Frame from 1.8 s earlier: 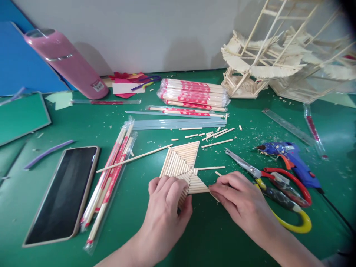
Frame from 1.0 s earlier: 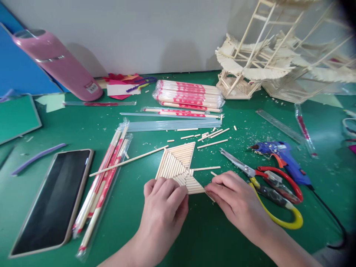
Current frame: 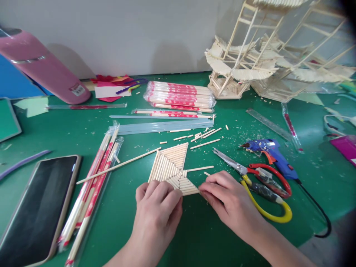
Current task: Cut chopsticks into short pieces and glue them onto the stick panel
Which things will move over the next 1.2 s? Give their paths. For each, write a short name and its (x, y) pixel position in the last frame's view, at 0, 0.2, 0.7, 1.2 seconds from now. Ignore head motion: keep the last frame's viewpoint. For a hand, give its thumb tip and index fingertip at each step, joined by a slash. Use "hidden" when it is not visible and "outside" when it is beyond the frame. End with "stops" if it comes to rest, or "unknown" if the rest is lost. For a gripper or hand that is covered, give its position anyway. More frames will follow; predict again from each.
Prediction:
short wooden chopstick piece: (191, 194) (191, 193) (201, 200) (212, 208)
left hand: (176, 195)/(183, 199) (177, 196)/(183, 199) (195, 206)/(201, 197) (203, 212)/(210, 212)
right hand: (206, 192)/(199, 193) (206, 191)/(199, 193) (212, 201)/(205, 202) (222, 211)/(215, 213)

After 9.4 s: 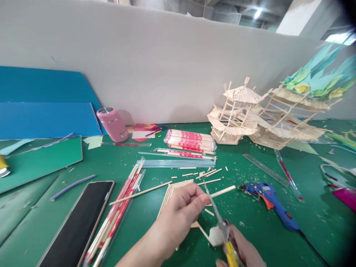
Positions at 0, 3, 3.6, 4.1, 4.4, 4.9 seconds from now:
short wooden chopstick piece: (214, 194) (201, 177) (201, 179) (210, 188) (211, 197) (208, 196)
left hand: (209, 194)/(205, 208) (197, 182)/(200, 193) (197, 182)/(200, 193) (206, 191)/(206, 204) (207, 199)/(209, 210) (200, 201)/(203, 209)

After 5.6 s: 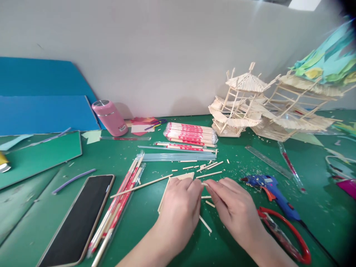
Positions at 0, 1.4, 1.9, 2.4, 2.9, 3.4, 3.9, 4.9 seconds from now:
short wooden chopstick piece: (204, 184) (203, 212) outside outside (197, 259) (196, 254) (191, 225) (190, 221)
left hand: (198, 189)/(200, 201) (206, 209)/(206, 221) outside outside (194, 262)/outside (189, 249)/(190, 262) (180, 232)/(183, 226) (184, 224)/(186, 226)
right hand: (210, 191)/(204, 190) (220, 222)/(215, 211) outside (217, 257)/outside (207, 257)/(205, 263) (208, 254)/(203, 253) (205, 229)/(201, 228) (201, 225)/(197, 224)

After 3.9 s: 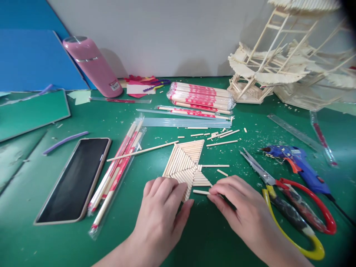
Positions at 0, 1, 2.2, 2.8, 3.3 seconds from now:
short wooden chopstick piece: (200, 192) (198, 188) (203, 186) stops
left hand: (186, 198)/(190, 193) (191, 191)/(193, 192) (192, 185)/(191, 195) stops
right hand: (216, 197)/(212, 196) (211, 192)/(206, 191) (221, 191)/(215, 187) (221, 192)/(215, 183) (216, 189)/(211, 186)

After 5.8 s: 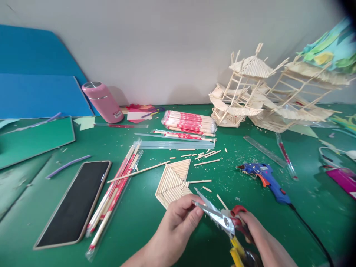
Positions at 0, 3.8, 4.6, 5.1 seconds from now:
red and yellow handled scissors: (234, 231) (236, 220) (252, 207) (252, 207)
short wooden chopstick piece: (196, 204) (201, 216) (206, 223) (194, 230)
left hand: (206, 208)/(210, 215) (211, 218)/(210, 227) (215, 227)/(219, 232) (195, 234)/(200, 241)
right hand: (235, 220)/(231, 229) (233, 235)/(232, 217) (233, 236)/(229, 220) (206, 233)/(199, 231)

